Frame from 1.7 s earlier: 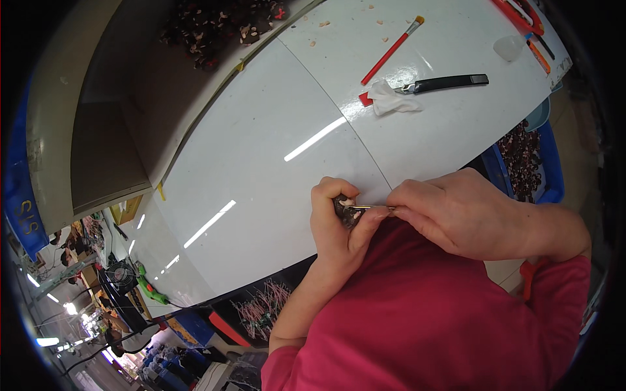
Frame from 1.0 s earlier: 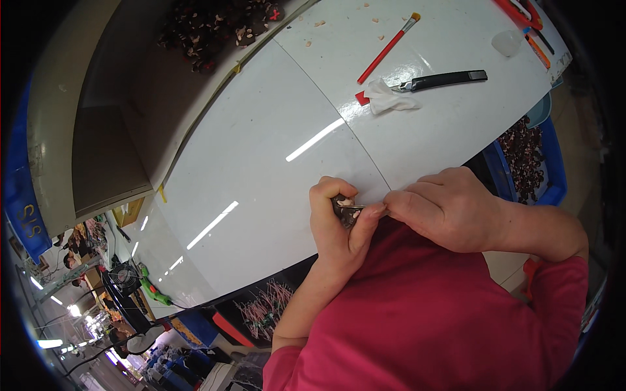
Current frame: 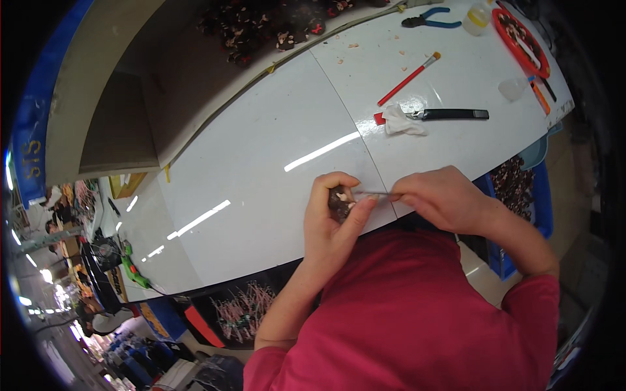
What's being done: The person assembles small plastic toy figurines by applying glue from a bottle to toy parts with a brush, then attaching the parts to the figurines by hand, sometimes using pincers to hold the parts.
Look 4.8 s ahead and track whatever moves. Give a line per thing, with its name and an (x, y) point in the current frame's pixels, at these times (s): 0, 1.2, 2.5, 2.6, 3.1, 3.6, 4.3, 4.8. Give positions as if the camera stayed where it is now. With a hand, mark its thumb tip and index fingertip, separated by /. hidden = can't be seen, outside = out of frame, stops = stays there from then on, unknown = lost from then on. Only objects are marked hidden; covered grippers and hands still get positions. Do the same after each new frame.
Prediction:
small dark brown toy figurine: (339, 201) (371, 183) (364, 179) (367, 180) (361, 183) (329, 170) (380, 187) (379, 182)
screwdriver with clear and blue handle: (393, 195) (426, 164) (389, 190) (391, 190) (384, 197) (431, 172) (382, 137) (382, 137)
left hand: (368, 200)/(350, 184) (344, 165)/(376, 177) (337, 167)/(374, 164) (342, 171)/(376, 167) (344, 181)/(367, 172) (310, 176)/(321, 160) (359, 166)/(372, 167) (399, 200)/(376, 158)
right hand: (406, 202)/(402, 192) (430, 176)/(420, 163) (429, 201)/(408, 189) (431, 206)/(415, 193) (413, 209)/(396, 198) (431, 184)/(422, 170) (386, 203)/(391, 179) (388, 199)/(395, 173)

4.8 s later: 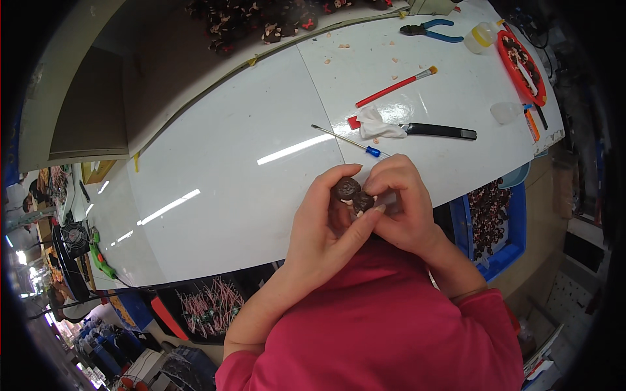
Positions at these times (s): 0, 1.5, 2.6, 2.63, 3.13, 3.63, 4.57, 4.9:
small dark brown toy figurine: (353, 195) (324, 191) (370, 212) (369, 212) (371, 210) (368, 209) (355, 215) (359, 211)
translucent glue bottle with blue nozzle: (506, 111) (506, 111) (446, 214) (443, 214) (435, 213) (436, 212) (433, 212) (437, 208)
left hand: (372, 215)/(352, 168) (343, 201)/(333, 173) (386, 230)/(377, 190) (386, 230)/(376, 190) (388, 231)/(378, 189) (386, 230)/(373, 189) (366, 237)/(366, 182) (368, 231)/(369, 176)
right hand: (361, 212)/(371, 187) (403, 202)/(433, 176) (432, 242)/(447, 199) (431, 243)/(446, 200) (424, 239)/(439, 199) (423, 238)/(440, 200) (418, 235)/(438, 201) (425, 235)/(445, 196)

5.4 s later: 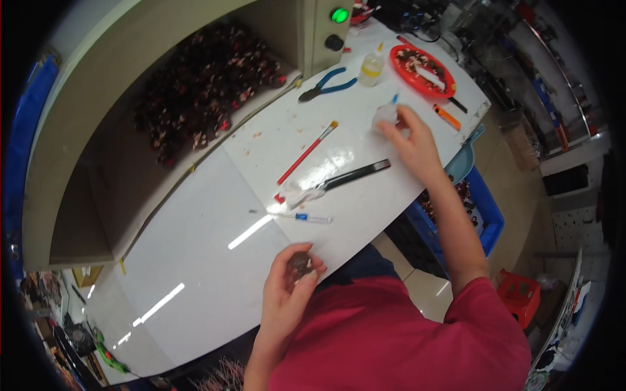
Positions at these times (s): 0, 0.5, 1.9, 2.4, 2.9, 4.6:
small dark brown toy figurine: (300, 264) (315, 241) (320, 238) (319, 236) (322, 235) (325, 235)
left hand: (311, 272)/(307, 245) (335, 247)/(312, 224) (335, 242)/(311, 227) (334, 238)/(310, 227) stops
right hand: (382, 133)/(383, 120) (338, 249)/(329, 217) (313, 248)/(317, 228) (314, 246)/(322, 223) (314, 246)/(322, 222) unknown

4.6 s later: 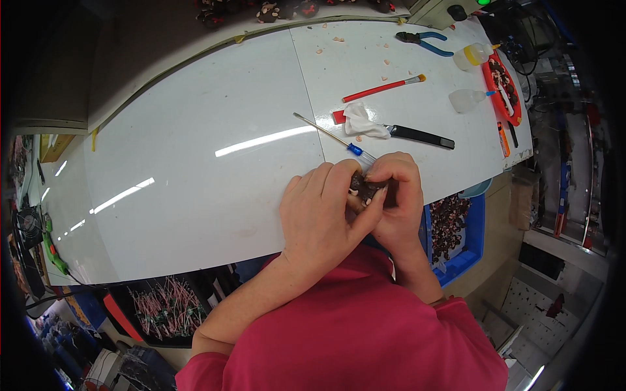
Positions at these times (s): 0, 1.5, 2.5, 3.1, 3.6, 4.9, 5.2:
small dark brown toy figurine: (364, 188) (359, 189) (284, 211) (291, 232) (302, 228) (302, 228) (307, 223)
left hand: (374, 196)/(357, 172) (372, 194)/(353, 177) (254, 208)/(309, 206) (272, 243)/(315, 220) (290, 240)/(322, 222) (287, 233)/(314, 231) (294, 230)/(321, 222)

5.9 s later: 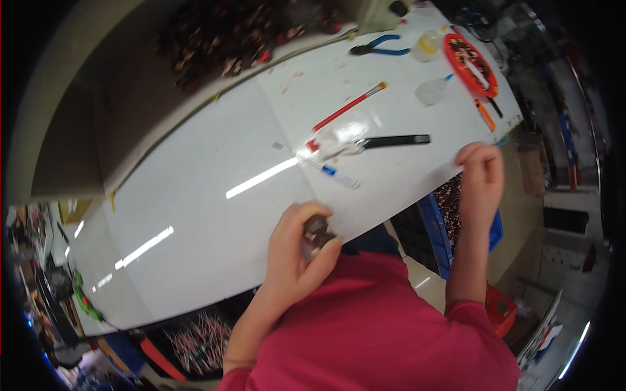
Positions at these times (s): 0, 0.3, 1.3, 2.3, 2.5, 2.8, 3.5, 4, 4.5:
small dark brown toy figurine: (318, 232) (327, 229) (321, 228) (322, 229) (324, 228) (326, 222) (324, 217) (334, 212) (333, 211)
translucent glue bottle with blue nozzle: (431, 91) (431, 91) (426, 185) (393, 215) (395, 214) (412, 198) (433, 90) stops
left hand: (336, 243)/(325, 215) (346, 237)/(329, 213) (343, 239)/(324, 213) (345, 242)/(324, 214) (346, 241)/(325, 213) (347, 236)/(328, 210) (345, 227)/(326, 206) (353, 220)/(337, 203) (353, 221)/(336, 201)
right hand: (462, 156)/(463, 155) (443, 100)/(455, 84) (409, 209)/(411, 178) (389, 241)/(390, 203) (389, 240)/(393, 203) (401, 219)/(402, 186) (441, 121)/(462, 95) (334, 231)/(341, 210) (331, 224)/(348, 202)

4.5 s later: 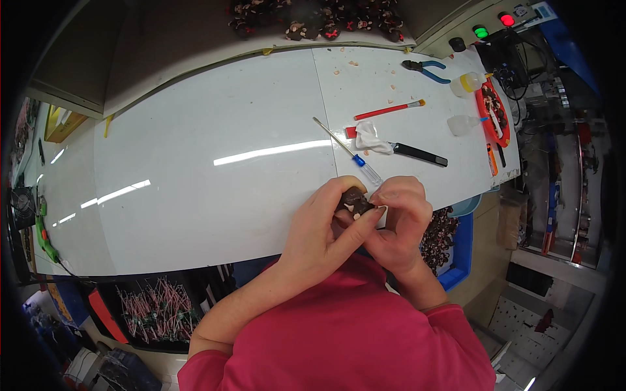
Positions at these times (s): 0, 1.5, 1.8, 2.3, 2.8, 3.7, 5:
small dark brown toy figurine: (356, 202) (356, 205) (352, 202) (375, 191) (377, 184) (367, 162) (356, 197)
left hand: (373, 217)/(360, 193) (370, 220)/(360, 198) (367, 216)/(355, 194) (389, 206)/(367, 190) (389, 199)/(366, 184) (380, 184)/(357, 174) (373, 210)/(355, 190)
right hand: (347, 215)/(381, 196) (347, 215)/(380, 206) (345, 215)/(374, 206) (363, 199)/(399, 187) (365, 192)/(399, 178) (359, 169)/(385, 150) (344, 209)/(378, 194)

